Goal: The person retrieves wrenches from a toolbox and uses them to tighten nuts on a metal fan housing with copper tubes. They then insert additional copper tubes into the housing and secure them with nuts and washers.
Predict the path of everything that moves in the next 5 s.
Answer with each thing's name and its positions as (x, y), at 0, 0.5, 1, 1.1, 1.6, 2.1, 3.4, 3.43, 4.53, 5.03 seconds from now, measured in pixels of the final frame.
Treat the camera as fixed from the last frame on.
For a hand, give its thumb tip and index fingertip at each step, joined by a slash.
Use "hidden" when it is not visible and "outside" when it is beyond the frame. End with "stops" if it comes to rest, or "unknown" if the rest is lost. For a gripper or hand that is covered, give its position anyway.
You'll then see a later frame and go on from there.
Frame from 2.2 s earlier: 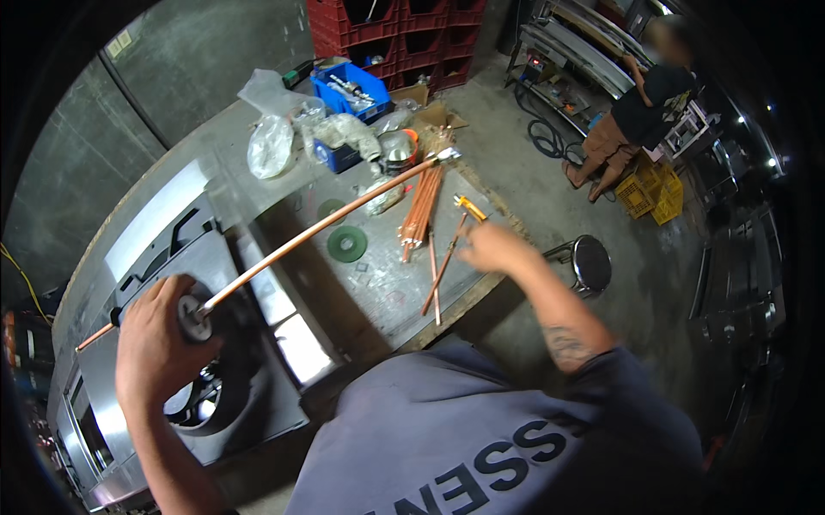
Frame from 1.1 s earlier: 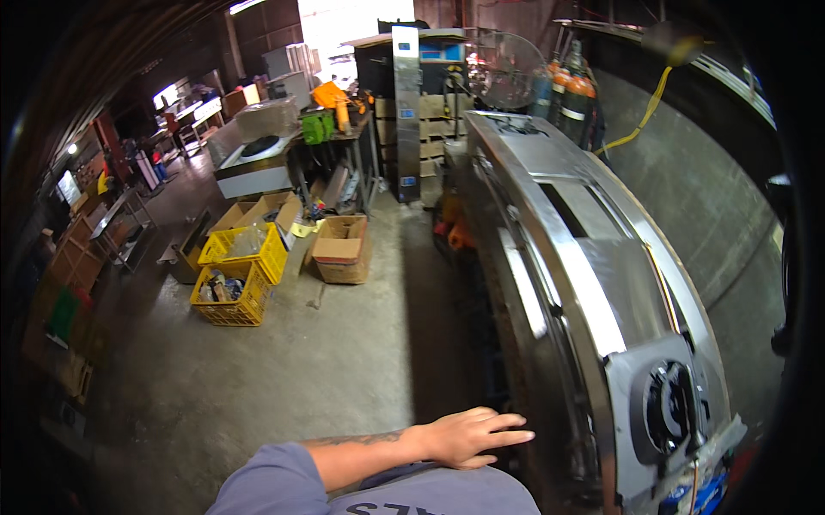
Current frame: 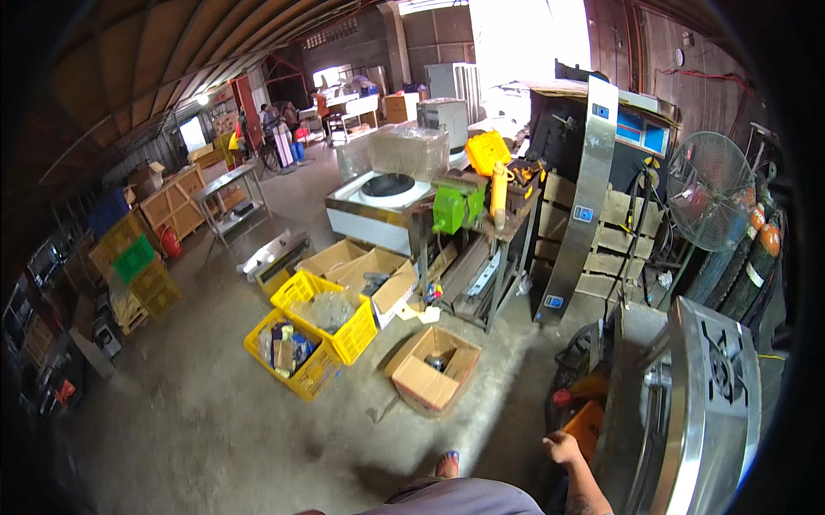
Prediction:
large open-end wrench: hidden hidden (517, 185) (517, 185) (517, 185) hidden (503, 158) (503, 161) (503, 168) (503, 168)
black and yellow hammer: hidden hidden hidden hidden (518, 172) hidden (496, 159) (496, 161) (505, 180) (505, 180)
white and red threadlocker packet: hidden hidden hidden hidden (511, 192) (511, 209) (498, 163) (497, 164) (506, 177) (506, 177)
left hand: (329, 514)/(327, 511) (434, 317)/(429, 317) (461, 247)/(457, 239) (453, 219)/(446, 206) (460, 190)/(447, 179) (461, 191)/(446, 185) stops
right hand: (544, 443)/(548, 442) (578, 419)/(570, 436) (582, 290)/(582, 296) (576, 282)/(577, 288) (551, 197)/(551, 190) (517, 207)/(506, 208) (502, 166)/(495, 157) (502, 167)/(495, 158) (510, 174)/(509, 169) (514, 189)/(508, 184)

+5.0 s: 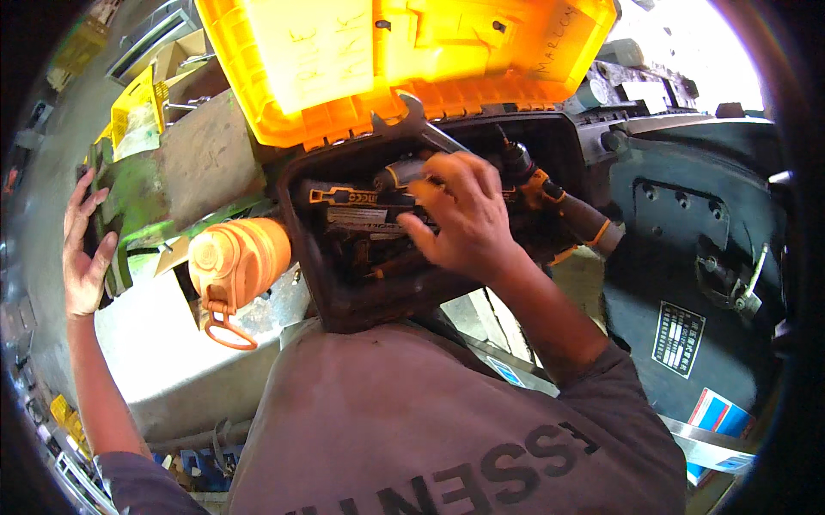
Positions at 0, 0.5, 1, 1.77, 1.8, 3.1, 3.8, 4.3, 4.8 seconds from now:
white and red threadlocker packet: (361, 219) (372, 220) (352, 216) (461, 243) (458, 245) hidden hidden (511, 233) (511, 233)
silver open-end wrench: hidden hidden hidden hidden hidden hidden hidden (434, 235) (481, 226)
left hand: (112, 236)/(102, 193) (114, 233)/(104, 189) (116, 230)/(106, 189) (113, 233)/(104, 192) (113, 233)/(104, 192) (114, 229)/(105, 191) (113, 230)/(106, 193) (106, 233)/(101, 194) (61, 294)/(48, 241)
right hand: (408, 234)/(409, 202) (371, 270)/(360, 227) (390, 257)/(380, 210) (512, 243)/(502, 229) (501, 247)/(488, 230) (377, 256)/(384, 238) (374, 270)/(373, 260) (414, 199)/(392, 171) (555, 136)/(543, 107)

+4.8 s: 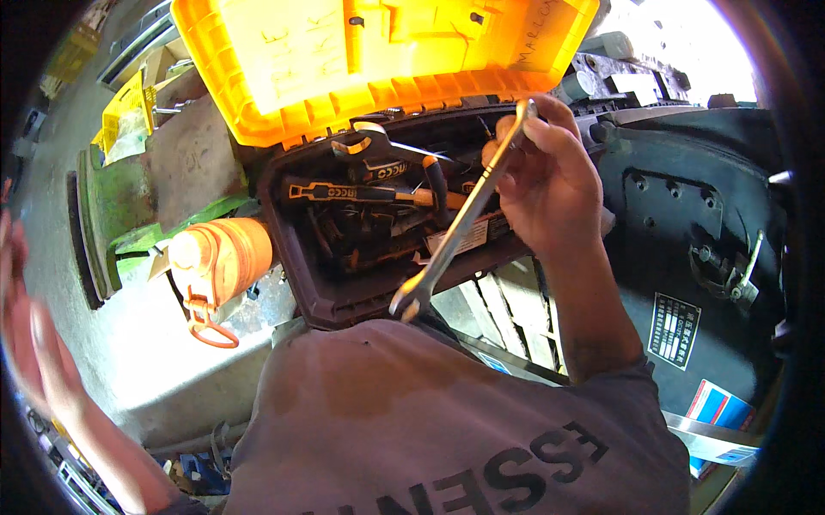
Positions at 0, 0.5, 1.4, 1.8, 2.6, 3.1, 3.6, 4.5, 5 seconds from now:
large open-end wrench: (406, 151) (406, 151) (406, 151) (372, 161) (566, 96) (507, 190) (444, 279) (395, 281) (395, 281)
black and yellow hammer: (387, 196) (387, 196) (387, 196) (366, 196) (526, 113) (603, 142) (398, 334) (405, 286) (405, 286)
black and orange handled driver: (384, 170) (384, 170) (384, 170) (444, 133) (520, 94) (612, 89) (537, 145) stops
silver open-end wrench: (464, 216) (211, 324) (203, 427) (236, 406) (213, 419) (270, 409) (257, 444) hidden hidden
left hand: (52, 295)/(40, 243) (118, 407)/(52, 335) (240, 423)/(232, 405) (275, 407)/(274, 389) (247, 412)/(240, 398) (290, 401)/(295, 383) (295, 435)/(296, 423) (339, 358)/(329, 318) (338, 358)/(330, 322)
right hand: (537, 122)/(525, 94) (336, 241)/(332, 228) (379, 235)/(383, 189) (384, 206)/(382, 156) (492, 127)/(516, 80) (544, 178)/(548, 79) (439, 324)/(386, 281) (431, 196)/(413, 154) (436, 199)/(415, 175)

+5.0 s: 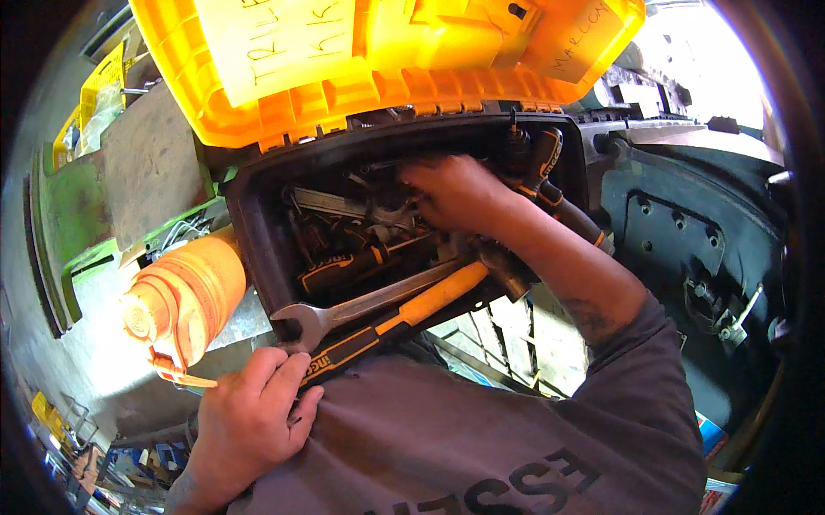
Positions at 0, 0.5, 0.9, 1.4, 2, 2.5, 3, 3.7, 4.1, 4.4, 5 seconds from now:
silver adjustable wrench: (346, 207) (346, 207) (346, 207) (346, 207) (346, 207) (356, 207) (442, 276) (387, 260) stops
white tape roll: (393, 210) (371, 191) (327, 198) (327, 198) (327, 198) (357, 234) (343, 231) stops
right hand: (424, 209)/(403, 180) (378, 200)/(385, 198) (394, 191)/(392, 189) (402, 202)/(394, 184) (386, 222)/(370, 200) (412, 221)/(389, 209) (469, 264)/(434, 248) (393, 224)/(382, 217) (379, 212)/(351, 208) (375, 210)/(361, 206) (359, 220)/(352, 211)

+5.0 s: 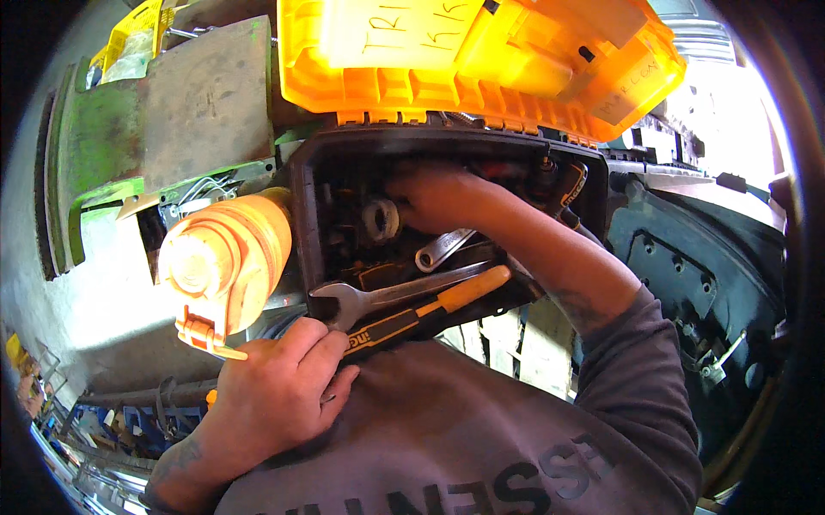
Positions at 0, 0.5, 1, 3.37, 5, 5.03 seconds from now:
silver open-end wrench: hidden hidden hidden (93, 437) (70, 451) (70, 450)
silver combination wrench: hidden hidden hidden (76, 423) (52, 436) (52, 433)
left hand: (346, 376)/(337, 345) (348, 374)/(336, 348) (345, 374)/(338, 346) (84, 429)/(81, 425) (69, 450)/(68, 445) (68, 450)/(68, 445)
right hand: (397, 211)/(389, 200) (388, 221)/(384, 201) (377, 213)/(379, 194) unknown

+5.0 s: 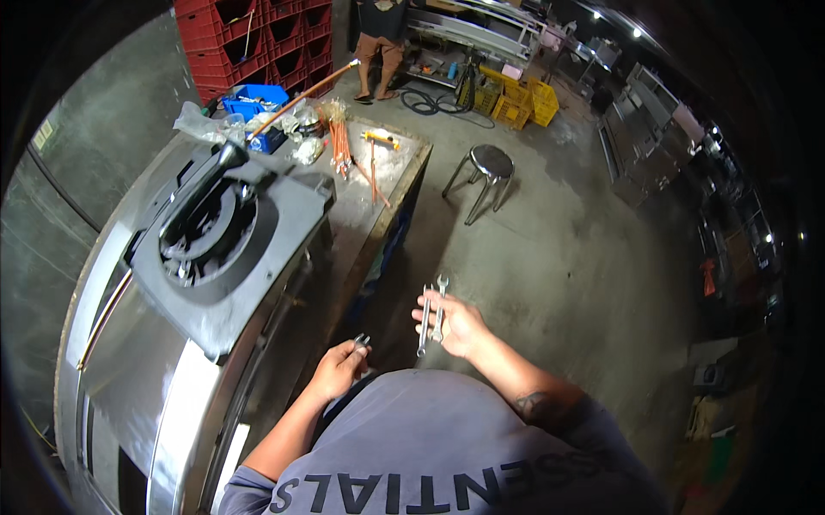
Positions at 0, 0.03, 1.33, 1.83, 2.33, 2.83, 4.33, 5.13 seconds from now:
silver open-end wrench: (360, 344) (361, 337) (370, 147) (215, 114) (212, 129) stops
silver combination wrench: (440, 309) (441, 304) (385, 167) (397, 137) (365, 79) (307, 125) (294, 151) (303, 129)
slim silver combination wrench: (424, 323) (426, 317) (343, 181) (343, 181) (343, 181) (343, 181) (343, 181) hidden
left hand: (364, 354)/(370, 359) (366, 342)/(372, 350) (362, 156)/(362, 129) (205, 98)/(194, 91) (209, 105)/(208, 118) (213, 109)/(221, 125) (210, 110)/(219, 126) (211, 107)/(212, 111)
right hand: (435, 298)/(422, 298) (436, 290)/(425, 290) (388, 155)/(367, 176) (424, 118)/(375, 134) (364, 79)/(350, 94) (296, 143)/(288, 127) (284, 161)/(275, 143) (289, 136)/(277, 128)

